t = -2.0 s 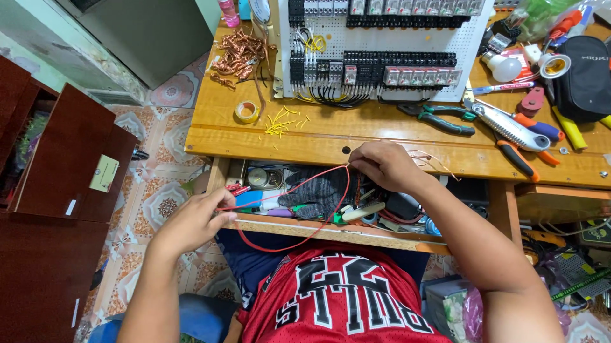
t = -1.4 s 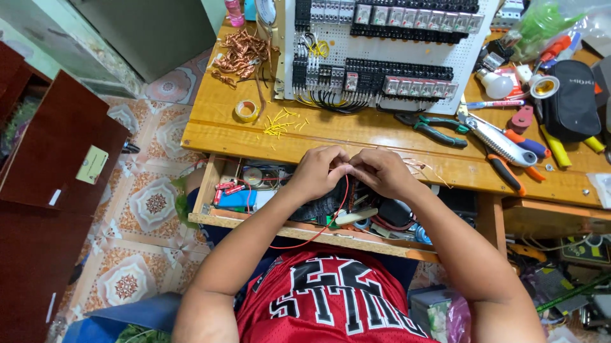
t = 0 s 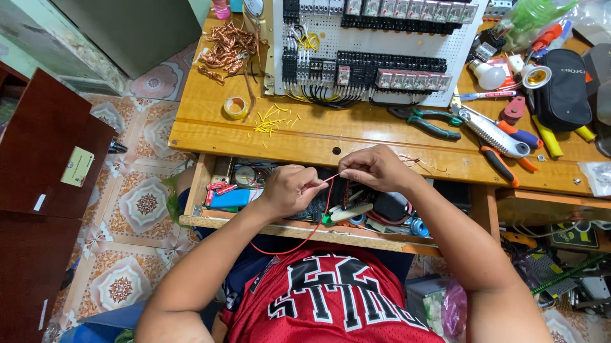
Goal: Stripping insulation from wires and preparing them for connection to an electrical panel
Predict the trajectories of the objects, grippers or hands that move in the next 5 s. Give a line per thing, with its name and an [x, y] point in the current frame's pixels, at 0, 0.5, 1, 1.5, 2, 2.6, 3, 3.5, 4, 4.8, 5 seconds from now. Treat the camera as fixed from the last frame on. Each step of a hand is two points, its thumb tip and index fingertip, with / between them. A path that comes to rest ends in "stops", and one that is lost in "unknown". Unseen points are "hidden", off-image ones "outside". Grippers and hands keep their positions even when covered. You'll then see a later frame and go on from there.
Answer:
thin red wire with bare copper end: [328, 198] [324, 185] [326, 189] [318, 196] [332, 182] [332, 183] [335, 176] [334, 175] [340, 150] [332, 161] [336, 160]
length of red wire insulation: hidden hidden hidden hidden [178, 210] [137, 145] [162, 88] hidden hidden hidden hidden
left hand: [324, 184]/[314, 187] [321, 163]/[320, 162] [328, 170]/[325, 165] [331, 176]/[320, 178] [186, 158]/[187, 162] [75, 49]/[73, 42] [130, 30]/[121, 11] [306, 117]/[304, 110] [337, 152]/[338, 147] [332, 153]/[335, 155] [332, 154]/[336, 153]
right hand: [342, 173]/[339, 171] [338, 160]/[335, 158] [332, 164]/[332, 163] [331, 173]/[336, 174] [344, 149]/[343, 149] [341, 156]/[343, 156] [341, 157]/[344, 159] [342, 155]/[342, 153] [345, 150]/[345, 148] [337, 158]/[335, 157] [340, 161]/[339, 158]

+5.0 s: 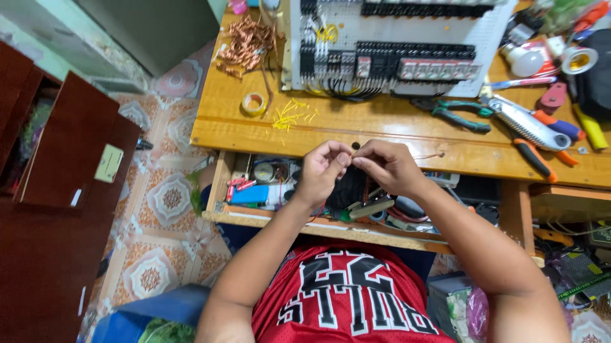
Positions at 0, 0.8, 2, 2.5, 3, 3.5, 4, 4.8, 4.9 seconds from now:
thin red wire with bare copper end: [351, 158] [340, 180] [342, 174] [333, 163] [357, 149] [431, 153] [428, 149] [425, 158] [425, 158]
left hand: [347, 153]/[352, 151] [352, 163]/[351, 161] [349, 155]/[345, 157] [338, 139]/[335, 138] [358, 145]/[357, 143] [429, 147]/[430, 146] [420, 146]/[421, 142] [417, 161]/[419, 157] [417, 162]/[418, 158]
right hand: [356, 159]/[354, 157] [354, 164]/[354, 162] [402, 158]/[401, 158] [455, 161]/[456, 160] [525, 122]/[532, 128] [486, 189]/[486, 156] [461, 149]/[462, 144] [438, 164]/[442, 162] [435, 160]/[439, 156]

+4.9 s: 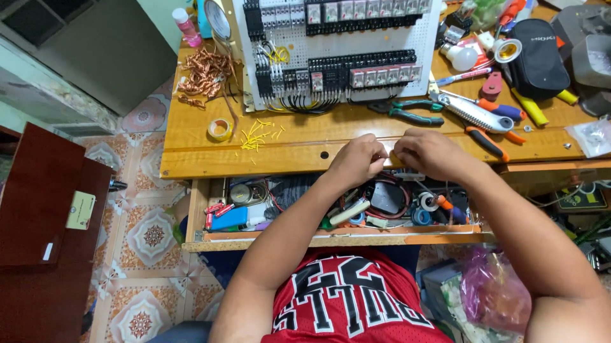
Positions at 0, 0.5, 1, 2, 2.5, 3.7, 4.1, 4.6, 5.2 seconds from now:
left hand: [382, 162]/[383, 159] [381, 162]/[381, 159] [380, 159]/[379, 154] [384, 149]/[384, 146] [381, 144]/[382, 143] [380, 152]/[377, 154] [384, 164]/[370, 164] [388, 167]/[386, 155] [383, 160]/[388, 157]
right hand: [397, 158]/[401, 154] [415, 152]/[416, 148] [400, 155]/[402, 152] [397, 150]/[400, 150] [399, 148]/[401, 146] [387, 152]/[398, 152] stops

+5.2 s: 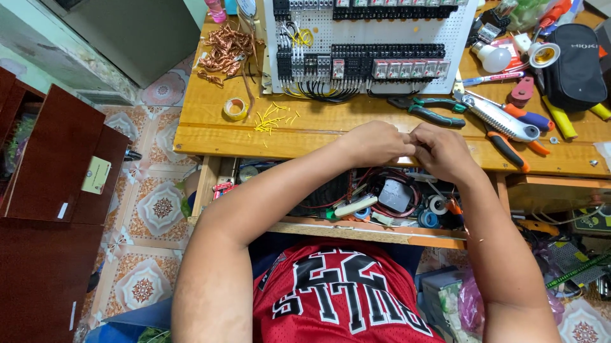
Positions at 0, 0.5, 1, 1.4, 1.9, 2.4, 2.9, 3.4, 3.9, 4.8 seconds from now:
thin red wire with bare copper end: [411, 148] [402, 153] [402, 148] [402, 150] [402, 158] [341, 160] [309, 153] [303, 180] [304, 183] [379, 147]
left hand: [397, 155]/[404, 152] [394, 168]/[395, 162] [401, 140]/[400, 143] [406, 148]/[407, 145] [402, 159]/[403, 159] [310, 164]/[311, 163] [222, 147]/[225, 143] [153, 113]/[150, 112] [178, 113]/[172, 106] [385, 143]/[386, 142]
right hand: [407, 148]/[415, 148] [404, 150]/[409, 149] [403, 149]/[408, 148] [404, 148]/[408, 148] [402, 147]/[405, 149] [399, 145]/[401, 143] [387, 153]/[388, 152] [380, 149]/[383, 150] [380, 147]/[382, 147] [387, 145]/[388, 143]

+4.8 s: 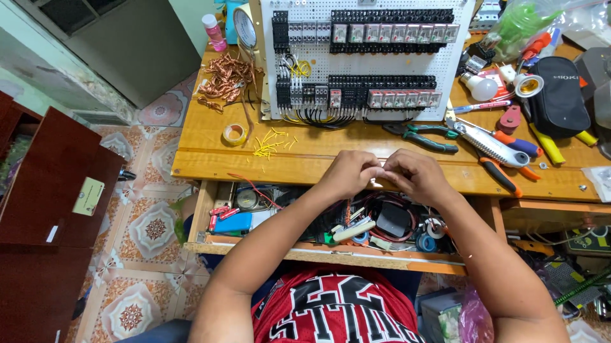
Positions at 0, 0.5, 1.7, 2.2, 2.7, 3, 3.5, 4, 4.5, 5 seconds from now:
thin red wire with bare copper end: [376, 173] [389, 174] [379, 178] [366, 179] [362, 173] [364, 173] [364, 174] [356, 169] [378, 174] [386, 170]
left hand: [382, 170]/[383, 169] [387, 172]/[388, 169] [375, 182]/[383, 173] [360, 181]/[359, 177] [358, 179]/[357, 176] [357, 178]/[357, 175] [357, 177]/[356, 175] [356, 175]/[353, 173] [373, 179]/[375, 173] [383, 167]/[386, 164]
right hand: [383, 172]/[385, 170] [393, 177]/[396, 174] [384, 176]/[383, 174] [374, 176]/[379, 177] [368, 175]/[377, 181] [368, 174]/[377, 177] [369, 171]/[372, 171] [356, 166]/[361, 163] [380, 172]/[385, 167] [383, 174]/[388, 170]

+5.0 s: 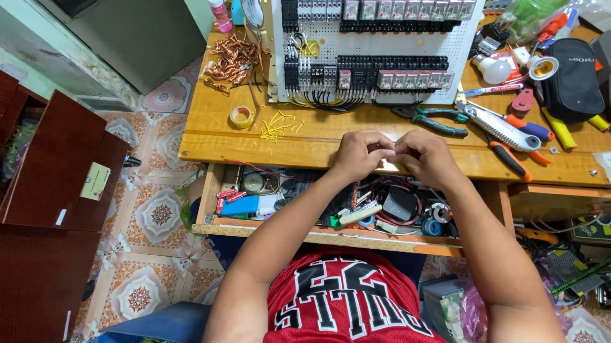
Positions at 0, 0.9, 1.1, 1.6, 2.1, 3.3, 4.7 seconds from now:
thin red wire with bare copper end: [393, 154] [398, 153] [399, 153] [395, 153] [395, 162] [409, 139] [408, 142]
left hand: [391, 151]/[394, 148] [389, 152]/[392, 148] [391, 154]/[394, 149] [389, 152]/[388, 153] [392, 157]/[396, 153] [408, 136]/[407, 140] [406, 141]/[407, 137]
right hand: [391, 158]/[395, 154] [435, 164]/[437, 161] [429, 164]/[432, 157] [454, 184]/[455, 183] [395, 178]/[392, 173] [450, 117]/[456, 123] [437, 176]/[438, 169]

